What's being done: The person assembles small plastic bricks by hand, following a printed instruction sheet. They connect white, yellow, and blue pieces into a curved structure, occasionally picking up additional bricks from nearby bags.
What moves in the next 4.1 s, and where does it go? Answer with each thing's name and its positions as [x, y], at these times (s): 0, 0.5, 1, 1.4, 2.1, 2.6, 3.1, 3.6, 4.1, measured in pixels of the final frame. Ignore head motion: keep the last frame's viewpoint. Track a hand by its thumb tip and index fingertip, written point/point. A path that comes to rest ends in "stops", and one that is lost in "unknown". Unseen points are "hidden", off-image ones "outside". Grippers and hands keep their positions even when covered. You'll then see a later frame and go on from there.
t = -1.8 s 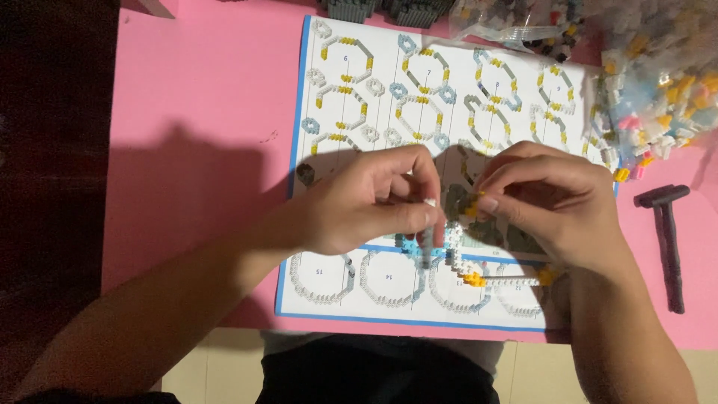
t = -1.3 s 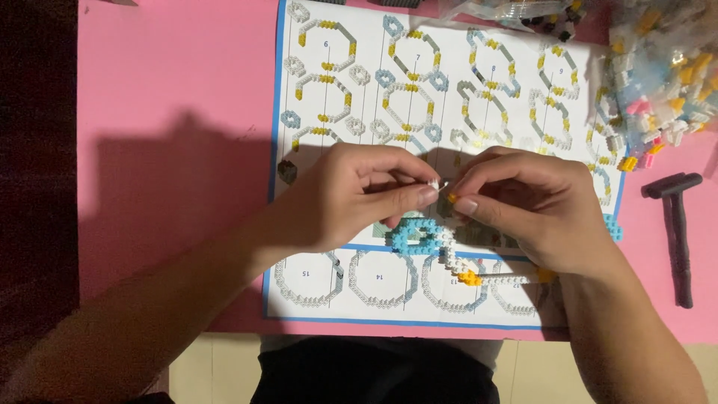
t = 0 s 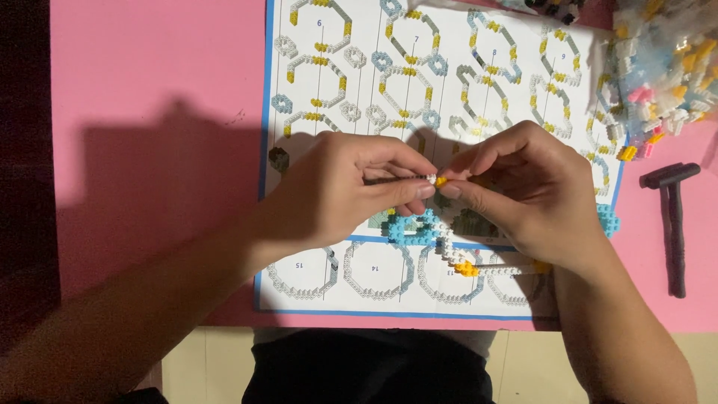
gray and white brick strip: [404, 180] [397, 183] [395, 185] [396, 186] [418, 208] hidden hidden hidden [403, 176]
small yellow brick: [441, 181] [437, 185] [435, 185] [435, 184] [443, 215] [441, 212] [448, 208] [447, 213] [430, 179]
left hand: [426, 192]/[437, 179] [426, 193]/[435, 183] [425, 195]/[432, 182] [427, 195]/[433, 186] [430, 231]/[446, 204] [429, 226]/[438, 216] [436, 226]/[446, 211] [435, 225]/[447, 215] [419, 195]/[426, 184]
right hand: [449, 195]/[477, 175] [450, 196]/[480, 183] [448, 197]/[487, 189] [445, 194]/[490, 196] [456, 230]/[491, 220] [499, 189]/[530, 200] [464, 218]/[468, 218] [464, 220]/[461, 216] [650, 125]/[634, 126]

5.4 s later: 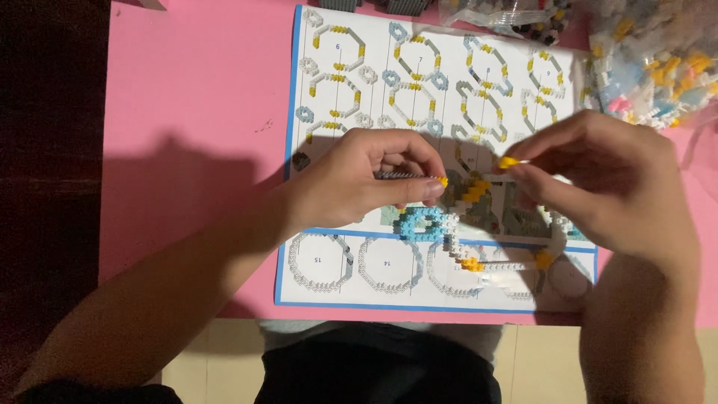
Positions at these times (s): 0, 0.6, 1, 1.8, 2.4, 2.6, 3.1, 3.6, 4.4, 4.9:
gray and white brick strip: [404, 176] [405, 177] [412, 175] [415, 191] [420, 198] [419, 199] [415, 198] [414, 198] [410, 202] hidden
small yellow brick: [443, 181] [444, 183] [446, 187] [439, 151] [444, 160] stops
small yellow brick: [508, 163] [469, 167] [467, 181] [476, 161] [460, 168] [454, 169] [450, 162] [448, 161] stops
left hand: [437, 192]/[441, 184] [438, 194]/[442, 187] [439, 198]/[449, 184] [433, 165]/[446, 152] [442, 185]/[450, 167] [442, 183]/[449, 165] [439, 182]/[444, 158] [440, 183]/[444, 160] [440, 181]/[445, 161] [439, 179]/[446, 166]
right hand: [514, 183]/[516, 158] [477, 174]/[475, 162] [477, 178]/[465, 171] [484, 165]/[480, 150] [467, 181]/[475, 166] [463, 182]/[462, 170] [461, 172]/[464, 164] [455, 173]/[459, 165] [453, 177]/[458, 169] [450, 179]/[459, 172]

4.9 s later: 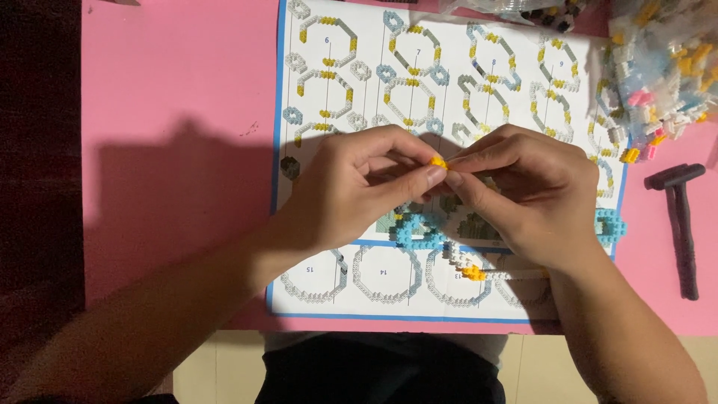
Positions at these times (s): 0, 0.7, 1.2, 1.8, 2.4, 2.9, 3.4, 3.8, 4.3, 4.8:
small yellow brick: [435, 160] [431, 169] [435, 176] [434, 160] [435, 167] stops
small yellow brick: [442, 165] [440, 179] [445, 188] [444, 171] stops
small yellow brick: [630, 155] [630, 155] [630, 155] [636, 155] [559, 192] [484, 168] [463, 173] [454, 175] stops
left hand: [435, 181]/[443, 166] [433, 189]/[437, 180] [434, 194]/[439, 187] [430, 175]/[434, 172] [433, 182]/[438, 180] [431, 176]/[435, 172] [432, 182]/[452, 172] [435, 185]/[453, 182] stops
right hand: [448, 179]/[458, 172] [438, 194]/[447, 187] [450, 205]/[451, 198] [633, 164]/[638, 149] [547, 198]/[555, 182] [491, 167]/[479, 158] [468, 180]/[470, 164] [466, 186]/[466, 179] [461, 186]/[463, 181] [460, 185]/[463, 182]

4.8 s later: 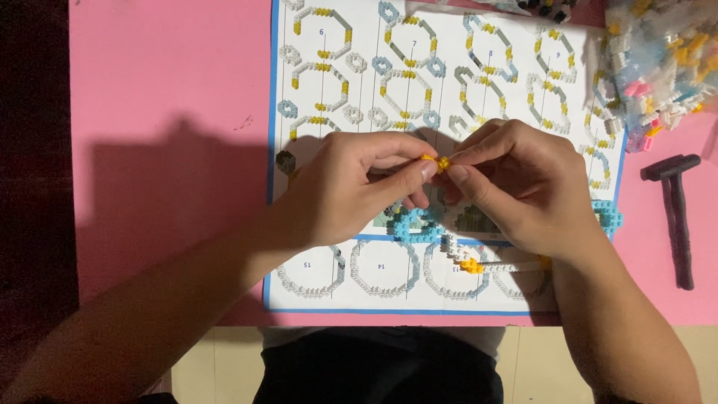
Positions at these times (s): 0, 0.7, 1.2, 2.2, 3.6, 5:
small yellow brick: [426, 158] [426, 158] [421, 161] [418, 175] [419, 164] [409, 163]
small yellow brick: [444, 163] [444, 163] [441, 163] [446, 180] [455, 174] [437, 169]
small white brick: hidden hidden hidden hidden [619, 127] [463, 165]
left hand: [430, 173]/[446, 168] [430, 174]/[445, 167] [432, 179]/[444, 171] [436, 192]/[443, 187] [435, 182]/[441, 181] [429, 173]/[431, 173]
right hand: [454, 175]/[457, 172] [453, 178]/[457, 173] [450, 177]/[452, 174] [450, 187]/[451, 184] [616, 139]/[621, 109] [464, 177]/[459, 164]

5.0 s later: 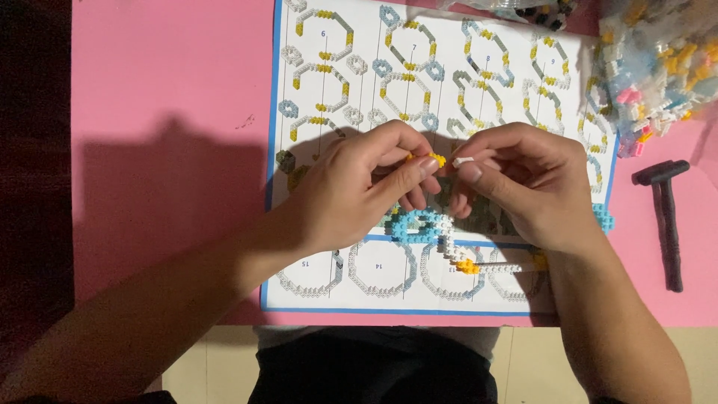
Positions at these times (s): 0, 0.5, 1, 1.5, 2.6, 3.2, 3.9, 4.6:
small yellow brick: [411, 158] [413, 165] [411, 167] [411, 172] [411, 171] [408, 172] [414, 165] [423, 149]
small yellow brick: [432, 157] [432, 163] [430, 166] [429, 168] [427, 169] [425, 170] [424, 165] [440, 149]
small white brick: [462, 162] [453, 163] [444, 167] [441, 170] [437, 169] [436, 170] [442, 157] [471, 144]
left hand: [430, 169]/[431, 169] [432, 180]/[443, 173] [429, 180]/[442, 173] [430, 185]/[441, 177] [429, 184]/[443, 177] [430, 186]/[442, 178] [428, 190]/[442, 159] [435, 164]/[453, 159]
right hand: [463, 174]/[459, 161] [456, 171]/[456, 160] [451, 177]/[452, 171] [448, 179]/[451, 173] [444, 178]/[447, 174] [441, 180]/[445, 174] [447, 167]/[451, 162] [475, 148]/[480, 140]

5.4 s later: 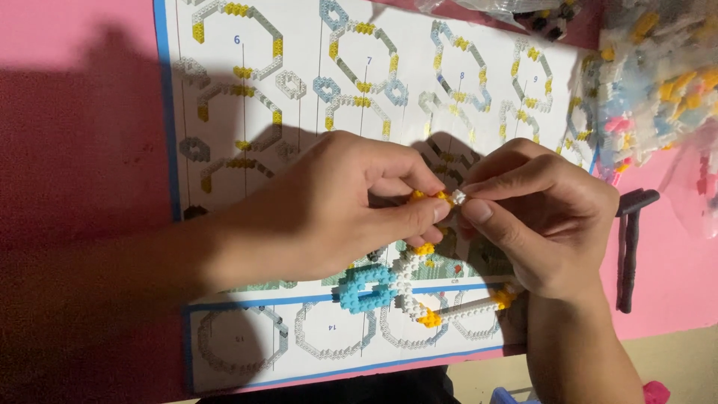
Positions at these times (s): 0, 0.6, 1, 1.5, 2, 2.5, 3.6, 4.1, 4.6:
gray and white brick strip: [381, 250] [377, 251] [378, 250] [377, 250] [378, 250] [378, 248] [390, 241] [406, 241] [407, 239]
small yellow brick: [418, 195] [415, 194] [416, 193] [415, 192] [416, 192] [418, 193] [419, 189] [434, 187] [433, 185]
small yellow brick: [441, 195] [438, 194] [437, 193] [439, 192] [438, 192] [440, 193] [443, 191] [459, 189] [459, 187]
small yellow brick: [449, 201] [447, 198] [446, 198] [446, 196] [446, 197] [448, 198] [450, 198] [465, 195] [467, 193]
small white brick: [458, 196] [456, 195] [456, 194] [458, 193] [456, 192] [455, 193] [458, 189] [466, 184] [468, 178]
left hand: [446, 211]/[443, 220] [442, 209]/[440, 219] [443, 208]/[439, 217] [441, 206]/[441, 216] [442, 207]/[442, 215] [442, 212]/[450, 213] [445, 209]/[449, 203] [452, 206]/[461, 189] [454, 204]/[461, 191]
right hand: [466, 203]/[476, 198] [464, 201]/[476, 195] [464, 199]/[478, 194] [464, 198]/[480, 196] [463, 197]/[477, 195] [462, 200]/[475, 198] [467, 204]/[477, 194] [475, 195]/[485, 189] [478, 190]/[490, 182]

